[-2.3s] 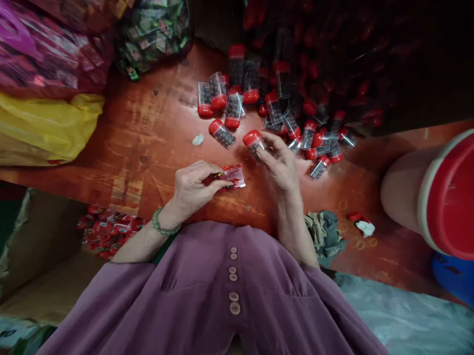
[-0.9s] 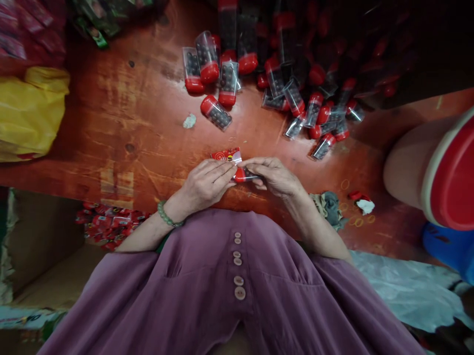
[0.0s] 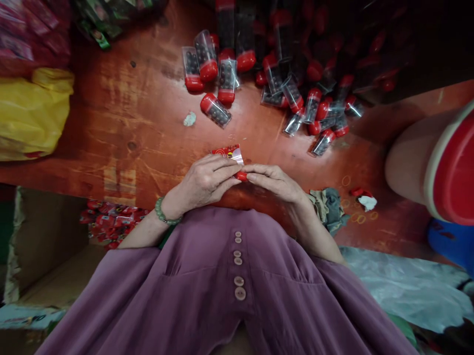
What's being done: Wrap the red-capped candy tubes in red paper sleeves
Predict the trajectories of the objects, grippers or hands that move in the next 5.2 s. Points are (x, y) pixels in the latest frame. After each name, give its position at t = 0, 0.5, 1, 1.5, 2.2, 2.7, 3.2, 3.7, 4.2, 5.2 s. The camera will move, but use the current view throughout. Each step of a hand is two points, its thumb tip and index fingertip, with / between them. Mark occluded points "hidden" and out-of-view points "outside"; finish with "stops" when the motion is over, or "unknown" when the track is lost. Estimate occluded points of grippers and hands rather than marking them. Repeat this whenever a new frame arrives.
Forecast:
red-capped candy tube: (248, 177) (252, 175) (253, 175) (254, 174) (256, 175) (256, 167) (247, 158) (246, 161) (241, 156) hidden
red printed sleeve: (229, 174) (228, 172) (233, 173) (235, 172) (239, 172) (239, 166) (225, 152) (223, 142) (226, 143) hidden
left hand: (239, 180)/(247, 170) (239, 177)/(238, 169) (241, 172)/(239, 177) (247, 178)/(243, 175) (250, 178)/(245, 177) (242, 156)/(245, 163) (247, 158)/(243, 156) (243, 150)/(238, 151) (240, 149)/(241, 147) (120, 237)/(107, 240)
right hand: (245, 176)/(234, 177) (251, 170)/(241, 171) (252, 169)/(240, 172) (255, 167)/(242, 172) (256, 165)/(245, 173) (256, 164)/(245, 161) (247, 155)/(242, 157) (248, 167)/(245, 159) (241, 167)/(242, 157) (233, 170)/(229, 162)

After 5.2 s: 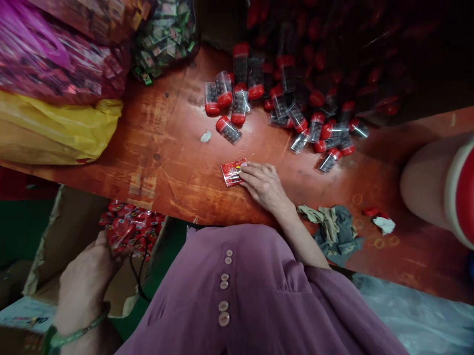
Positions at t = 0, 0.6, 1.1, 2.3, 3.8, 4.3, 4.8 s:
red-capped candy tube: (229, 130) (229, 130) (227, 132) (267, 186) (263, 195) (268, 201) (267, 205)
red printed sleeve: (234, 173) (242, 171) (236, 174) (243, 183) (241, 195) (243, 200) (245, 204)
left hand: (134, 238)/(122, 240) (231, 181)/(240, 175) (237, 181)/(240, 178) (249, 189)/(245, 187) (254, 201)/(251, 201) (255, 201)/(255, 199) (259, 209)/(256, 208)
right hand: (241, 182)/(237, 174) (240, 178)/(239, 177) (225, 138)/(227, 125) (264, 193)/(259, 180) (259, 202)/(243, 189) (264, 208)/(250, 189) (261, 213)/(244, 200)

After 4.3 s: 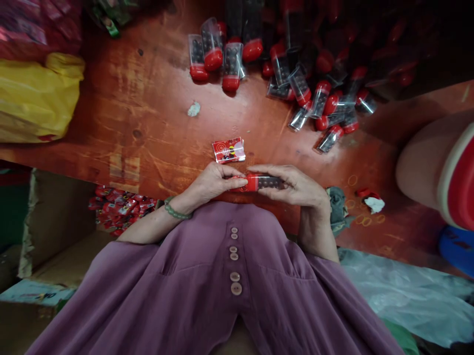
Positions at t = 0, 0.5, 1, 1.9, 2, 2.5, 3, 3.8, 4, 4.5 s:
red-capped candy tube: (264, 182) (262, 187) (259, 172) (246, 169) (244, 167) (219, 167) hidden hidden hidden hidden
red-capped candy tube: (232, 67) (232, 67) (232, 67) (232, 67) (232, 67) (232, 67) (232, 67) (232, 67) (229, 67) (275, 126)
red printed sleeve: (237, 181) (238, 186) (233, 168) (227, 150) (227, 152) (218, 166) hidden hidden hidden hidden
left hand: (249, 183)/(250, 181) (253, 191)/(251, 191) (242, 177)/(242, 174) (244, 164)/(243, 163) (240, 163)/(240, 157) (228, 175)/(228, 175) unknown
right hand: (258, 190)/(244, 170) (255, 195)/(238, 182) (250, 181)/(243, 161) (239, 179)/(244, 157) (237, 178)/(243, 161) (213, 191)/(219, 168) (235, 162)/(229, 152) (243, 95)/(229, 87) (229, 72)/(217, 64) (271, 123)/(266, 108)

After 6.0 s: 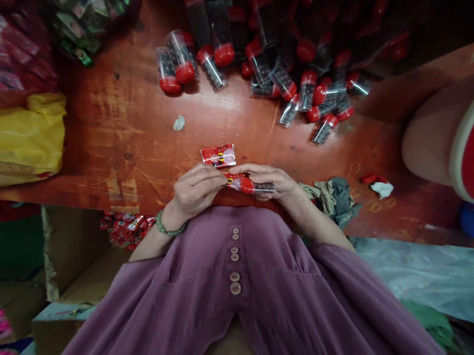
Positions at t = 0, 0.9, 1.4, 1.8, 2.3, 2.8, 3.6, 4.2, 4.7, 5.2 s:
red-capped candy tube: (256, 186) (254, 188) (250, 184) (236, 173) (221, 165) (215, 161) (169, 195) hidden hidden hidden
red-capped candy tube: (181, 57) (181, 57) (181, 57) (181, 57) (181, 57) (181, 57) (181, 57) (181, 57) (181, 57) (188, 77)
red-capped candy tube: (167, 71) (167, 71) (167, 71) (167, 71) (167, 71) (167, 71) (167, 71) (167, 71) (167, 71) (180, 91)
red printed sleeve: (233, 181) (231, 184) (230, 180) (214, 162) (191, 153) (197, 153) (171, 193) hidden hidden hidden
left hand: (223, 184)/(229, 184) (235, 188)/(244, 188) (238, 186)/(243, 185) (212, 179)/(211, 159) (210, 161)/(211, 162) (215, 167)/(218, 177) (180, 200)/(185, 193) (172, 203)/(167, 191) (218, 169)/(227, 163) (220, 164)/(227, 157)
right hand: (249, 178)/(230, 172) (242, 176)/(233, 176) (239, 172)/(230, 175) (234, 164)/(220, 158) (223, 173)/(215, 156) (217, 173)/(211, 149) (199, 214)/(204, 191) (233, 165)/(222, 161) (223, 142)/(216, 146) (182, 88)/(171, 87)

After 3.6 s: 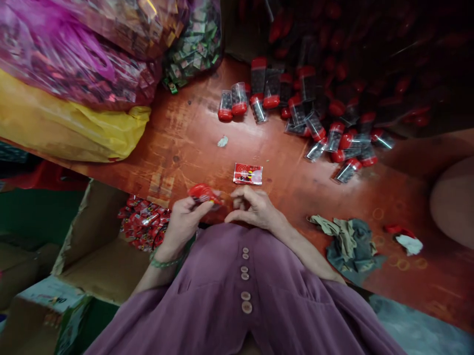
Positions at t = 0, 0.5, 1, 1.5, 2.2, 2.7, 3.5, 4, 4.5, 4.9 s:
red-capped candy tube: (239, 100) (239, 100) (239, 100) (240, 111) (300, 150) (300, 180) (275, 177) (281, 189) (275, 195) (272, 188)
red-capped candy tube: (225, 106) (225, 106) (225, 106) (231, 120) (249, 129) stops
red printed sleeve: (248, 174) (248, 174) (248, 175) (249, 175) (256, 177) (258, 178) (255, 181) (258, 185) (254, 194) (248, 184)
left hand: (214, 202)/(216, 198) (204, 203)/(201, 193) (247, 184)/(255, 181) (249, 180)/(256, 176) (256, 179)/(256, 182) (263, 185)/(253, 187) (254, 181)/(251, 186) (265, 197)/(260, 193) (265, 202)/(264, 196) (253, 197)/(255, 175)
right hand: (227, 218)/(233, 200) (259, 184)/(250, 179) (258, 163)/(250, 165) (235, 117)/(225, 116) (290, 157)/(298, 140) (295, 177)/(305, 162) (268, 177)/(268, 168) (284, 192)/(286, 184) (272, 199)/(267, 194) (272, 185)/(272, 181)

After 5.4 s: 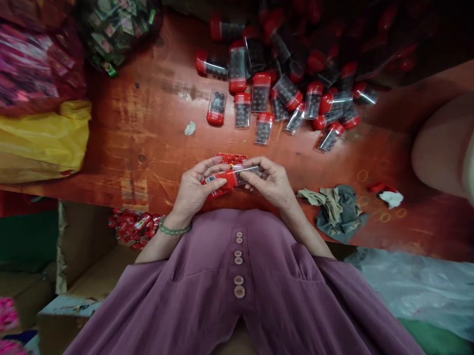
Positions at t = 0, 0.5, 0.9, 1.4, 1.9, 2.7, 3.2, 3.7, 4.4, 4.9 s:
red-capped candy tube: (243, 176) (244, 185) (246, 174) (234, 162) (230, 155) (230, 155) (230, 153) (232, 161) (229, 176) (203, 197)
red printed sleeve: (218, 181) (224, 184) (220, 171) (210, 147) (207, 134) (207, 129) (215, 127) (215, 135) (218, 167) (199, 195)
left hand: (228, 181)/(224, 159) (239, 186)/(233, 163) (225, 179)/(227, 175) (226, 157)/(225, 158) (224, 150)/(222, 150) (223, 143)/(219, 141) (230, 145)/(231, 143) (234, 152)/(230, 150) (236, 179)/(236, 172) (212, 206)/(212, 205)
right hand: (240, 173)/(242, 169) (237, 195)/(228, 182) (239, 178)/(233, 169) (231, 167)/(230, 153) (236, 163)/(228, 156) (228, 166)/(226, 157) (228, 164)/(226, 158) (228, 172)/(226, 163) (227, 192)/(236, 178) (203, 220)/(215, 205)

